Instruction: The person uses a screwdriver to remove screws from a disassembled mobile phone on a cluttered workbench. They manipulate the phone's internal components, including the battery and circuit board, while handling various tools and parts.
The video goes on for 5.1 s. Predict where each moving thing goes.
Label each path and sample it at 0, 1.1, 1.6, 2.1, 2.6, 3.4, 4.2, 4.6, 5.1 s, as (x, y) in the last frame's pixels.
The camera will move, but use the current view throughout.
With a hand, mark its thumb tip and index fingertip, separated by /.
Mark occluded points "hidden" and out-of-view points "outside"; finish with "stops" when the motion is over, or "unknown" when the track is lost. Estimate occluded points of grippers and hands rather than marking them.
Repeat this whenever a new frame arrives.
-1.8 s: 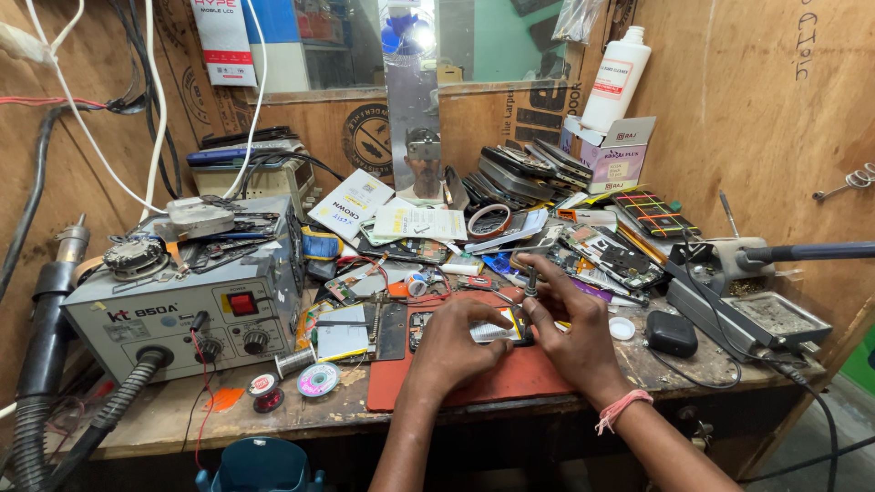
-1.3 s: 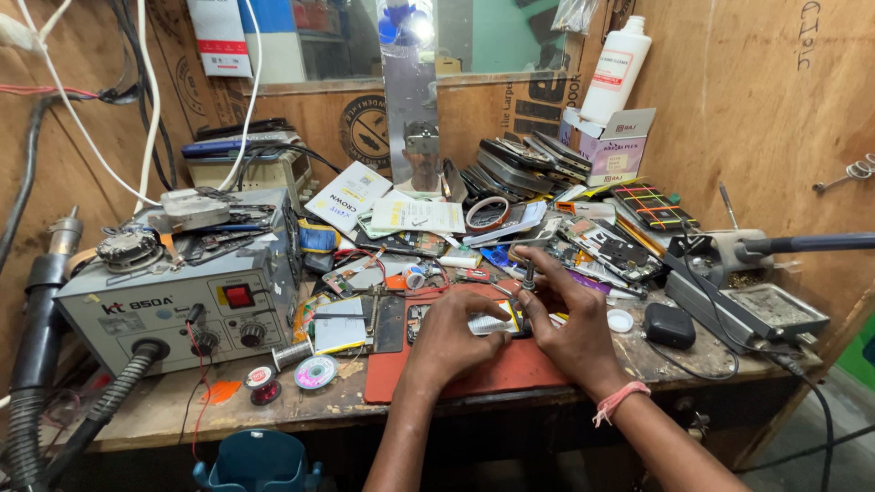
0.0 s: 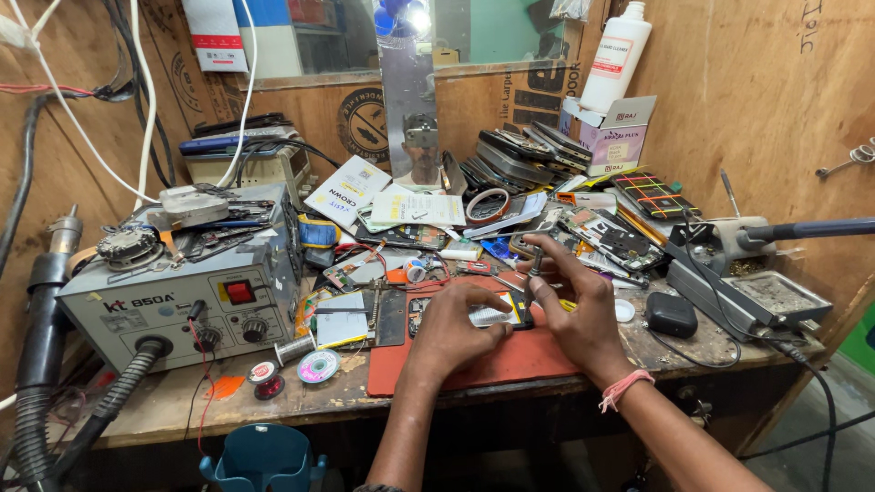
small silver precision screwdriver: (535, 271) (534, 273) (533, 273) (534, 273) (545, 266) (439, 263) (430, 273) (500, 255) (562, 271)
left hand: (505, 330)/(501, 309) (504, 330)/(502, 310) (504, 330)/(502, 309) (506, 331)/(505, 310) (369, 264)/(402, 257) (326, 293)/(341, 256) (343, 286)/(373, 259) (426, 273)/(432, 262) (505, 320)/(497, 292)
right hand: (531, 281)/(526, 237) (524, 287)/(526, 240) (516, 290)/(524, 243) (513, 286)/(523, 240) (539, 269)/(554, 238) (444, 270)/(447, 246) (431, 281)/(436, 268) (505, 255)/(515, 239) (564, 271)/(587, 245)

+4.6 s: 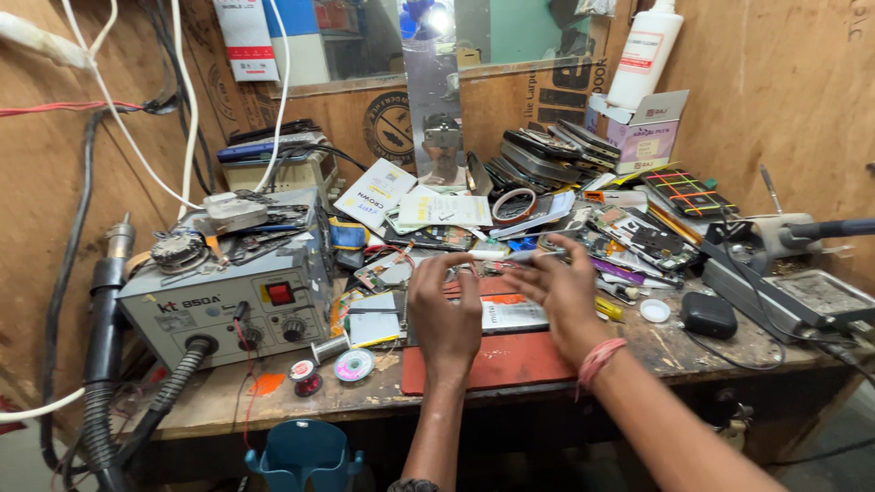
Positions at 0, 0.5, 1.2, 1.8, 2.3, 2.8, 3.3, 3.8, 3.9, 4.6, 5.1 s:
small silver precision screwdriver: (533, 256) (597, 271) (598, 273) (583, 270) (583, 272) (582, 270) (582, 270) (597, 265) (594, 264) (584, 267) (583, 268)
left hand: (460, 273)/(465, 263) (539, 320)/(531, 293) (544, 331)/(531, 288) (542, 330)/(529, 295) (543, 329)/(529, 287) (544, 330)/(532, 287) (542, 331)/(545, 286) (543, 331)/(543, 296) stops
right hand: (538, 255)/(548, 239) (600, 271)/(624, 244) (603, 273)/(624, 244) (582, 272)/(603, 243) (583, 272)/(605, 244) (581, 272)/(604, 242) (581, 272)/(602, 242) (599, 265)/(624, 238) (595, 263)/(621, 236) (583, 267)/(606, 238) (582, 269)/(604, 237)

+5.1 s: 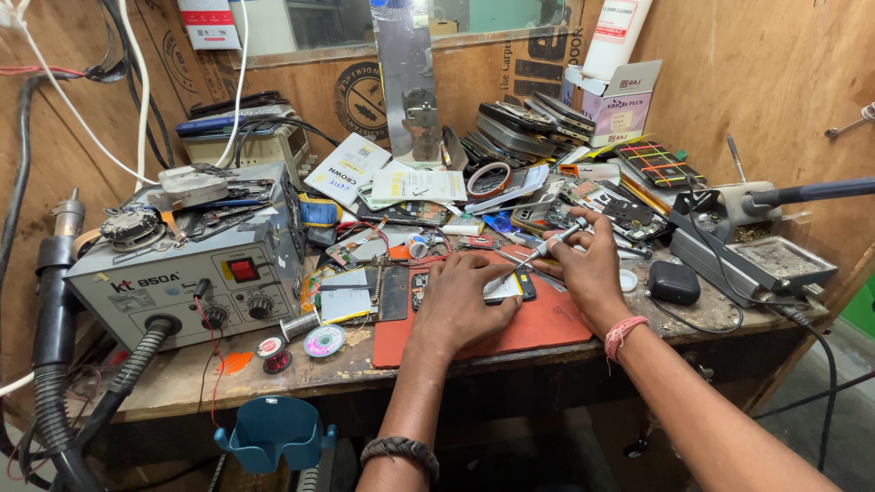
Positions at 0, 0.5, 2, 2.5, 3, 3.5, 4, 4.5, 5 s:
small silver precision screwdriver: (551, 242) (547, 234) (528, 234) (522, 228) stops
right hand: (550, 243)/(571, 211) (544, 237)/(564, 197) (526, 242)/(528, 191) (514, 235)/(516, 186) (515, 233)/(520, 185) (514, 236)/(516, 191) (514, 239)/(520, 192) (520, 239)/(519, 188) (522, 236)/(518, 186)

